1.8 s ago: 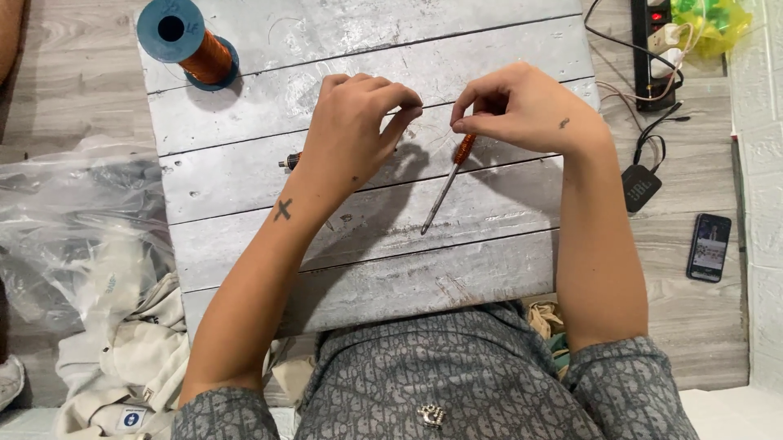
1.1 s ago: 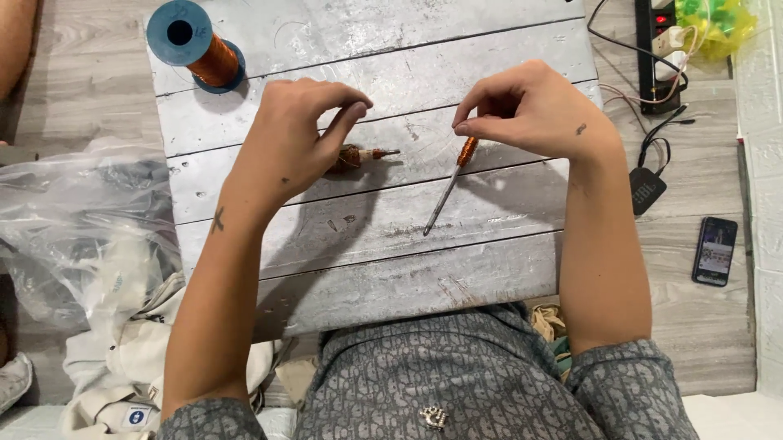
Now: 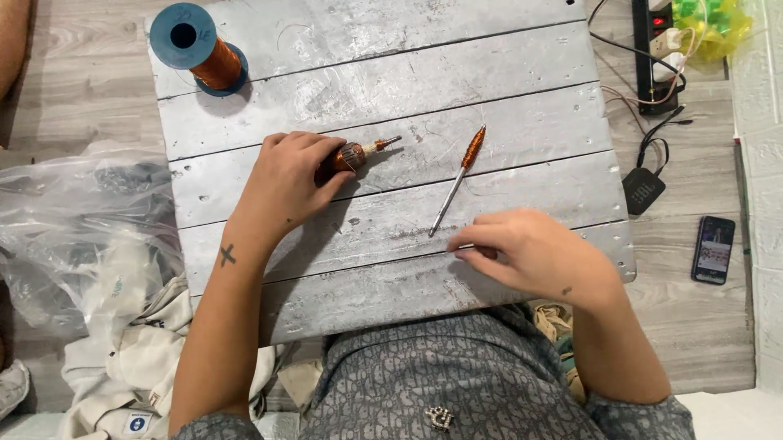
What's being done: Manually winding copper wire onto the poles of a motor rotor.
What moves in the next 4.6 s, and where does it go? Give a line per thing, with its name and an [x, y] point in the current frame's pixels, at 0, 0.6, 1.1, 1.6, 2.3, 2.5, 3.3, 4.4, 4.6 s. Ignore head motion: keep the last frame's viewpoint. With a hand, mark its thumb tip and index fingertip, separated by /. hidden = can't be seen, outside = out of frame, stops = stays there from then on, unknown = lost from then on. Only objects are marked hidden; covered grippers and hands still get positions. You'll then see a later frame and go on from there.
motor rotor with copper windings: [343, 158] [355, 161] [359, 162] [358, 159] [355, 155] [351, 156] stops
left hand: [350, 178]/[347, 142] [380, 161]/[379, 137] [378, 169]/[383, 155] [383, 159]/[384, 151] [377, 153]/[382, 145] [377, 153]/[382, 144] [379, 156]/[383, 139] stops
right hand: [465, 252]/[454, 252] [458, 263]/[445, 256] [433, 165]/[428, 156] [410, 160]/[405, 139] [417, 132]/[409, 129] [433, 129]/[431, 135] [456, 107]/[467, 103] [598, 57]/[595, 66] [605, 94]/[587, 105]

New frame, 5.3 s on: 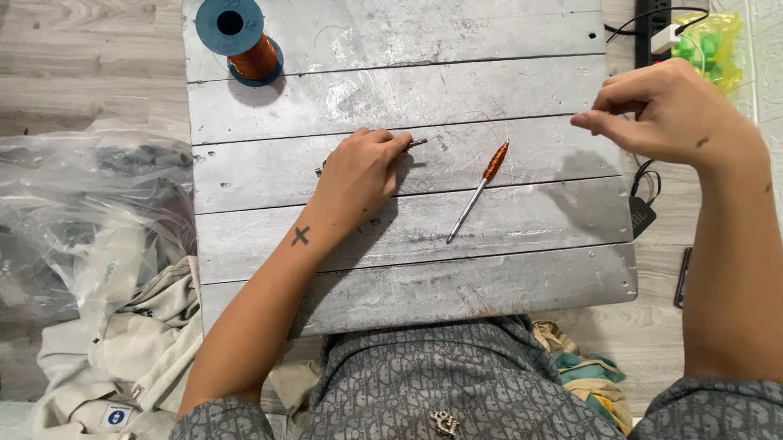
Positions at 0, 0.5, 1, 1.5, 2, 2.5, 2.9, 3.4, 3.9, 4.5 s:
motor rotor with copper windings: [373, 155] [374, 152] [374, 156] [373, 157] [373, 152] [365, 140] [362, 142] [382, 171] [364, 142] [382, 169]
left hand: [400, 156]/[407, 140] [395, 152]/[404, 136] [401, 156]/[403, 148] [400, 156]/[412, 143] [398, 147]/[402, 146] [390, 130]/[393, 123] [394, 142]/[404, 121] [407, 180]/[420, 166] [391, 141]/[406, 130] [407, 174]/[419, 175]
right hand: [585, 120]/[610, 129] [615, 135]/[649, 155] [539, 125]/[515, 78] [442, 128]/[440, 123] [423, 156]/[424, 156] [429, 138]/[427, 145] [442, 129]/[429, 135] [419, 110]/[431, 116] [426, 161]/[399, 148] [401, 123]/[419, 120]

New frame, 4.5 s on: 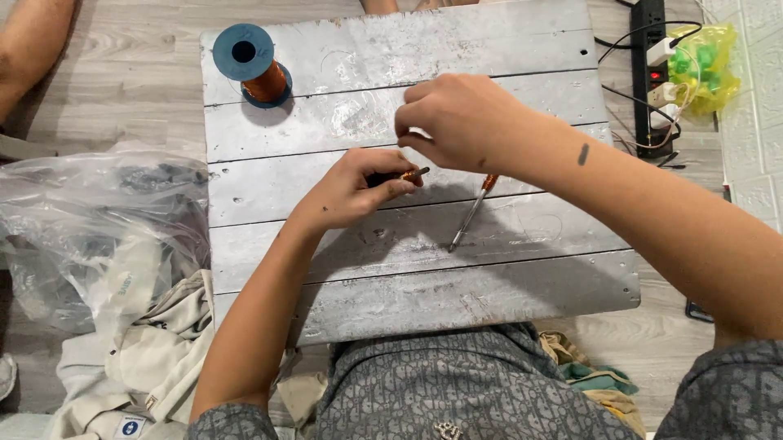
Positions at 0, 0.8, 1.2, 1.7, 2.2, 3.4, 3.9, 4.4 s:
motor rotor with copper windings: [384, 178] [374, 168] stops
left hand: [408, 183]/[420, 184] [394, 158]/[405, 167] [397, 168]/[405, 169] [401, 165]/[406, 173] [400, 166]/[411, 172] [396, 160]/[402, 174] [400, 170]/[403, 182] [396, 161]/[403, 176]
right hand: [403, 136]/[419, 133] [429, 150]/[432, 159] [389, 119]/[399, 122] [419, 164]/[405, 163] [422, 145]/[417, 150] [433, 155]/[428, 154] [391, 126]/[404, 124] [424, 172]/[427, 171]

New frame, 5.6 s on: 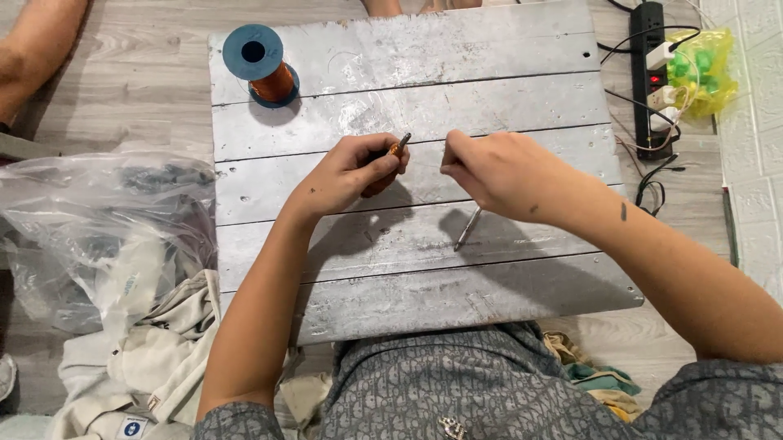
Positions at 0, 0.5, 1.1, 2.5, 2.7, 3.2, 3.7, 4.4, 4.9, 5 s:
motor rotor with copper windings: [383, 165] [386, 172] [384, 170] [391, 173] stops
left hand: [397, 156]/[404, 174] [403, 173]/[413, 185] [396, 163]/[404, 180] [408, 174]/[414, 188] [414, 179]/[417, 187] [404, 168]/[411, 183] [410, 174]/[416, 190] [402, 168]/[411, 184] [410, 173]/[413, 189] [410, 176]/[415, 192]
right hand: [453, 166]/[459, 163] [396, 113]/[400, 117] [445, 182]/[443, 184] [429, 130]/[437, 133] [412, 115]/[422, 119] [450, 191]/[451, 201] [432, 137]/[445, 140] [435, 181]/[432, 192] [449, 155]/[454, 162] [435, 141]/[443, 150]

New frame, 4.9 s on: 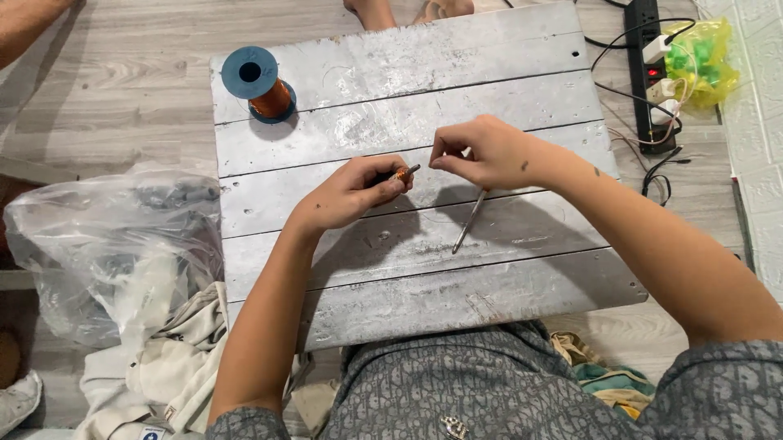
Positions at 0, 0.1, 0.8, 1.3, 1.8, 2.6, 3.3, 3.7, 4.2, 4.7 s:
right hand: [439, 162]/[445, 168] [426, 149]/[434, 157] [416, 182]/[413, 192] [432, 155]/[435, 154] [389, 174]/[394, 171] [427, 161]/[429, 174] [412, 159]/[412, 166] [425, 175]/[408, 171] [429, 168]/[427, 173] [418, 150]/[423, 152]

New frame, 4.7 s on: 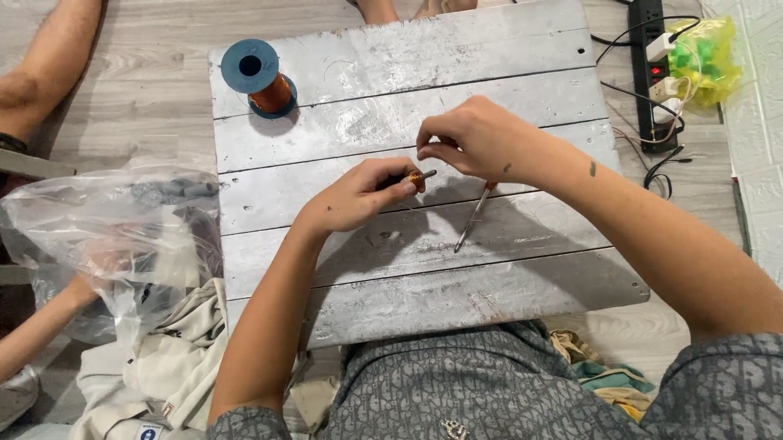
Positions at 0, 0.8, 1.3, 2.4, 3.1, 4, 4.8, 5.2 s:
motor rotor with copper windings: [399, 182] [402, 172] [391, 166] [397, 160] [398, 174] [409, 170] [417, 152] [414, 170]
left hand: [413, 181]/[414, 198] [413, 163]/[427, 178] [402, 147]/[409, 168] [410, 146]/[415, 168] [393, 142]/[407, 155] [405, 150]/[422, 156] [401, 139]/[418, 138] [411, 157]/[424, 159]
right hand: [426, 145]/[432, 147] [440, 168]/[445, 170] [446, 168]/[445, 164] [428, 145]/[427, 143] [415, 185]/[400, 153] [406, 192]/[407, 184] [408, 167]/[425, 137] [410, 197]/[395, 162]

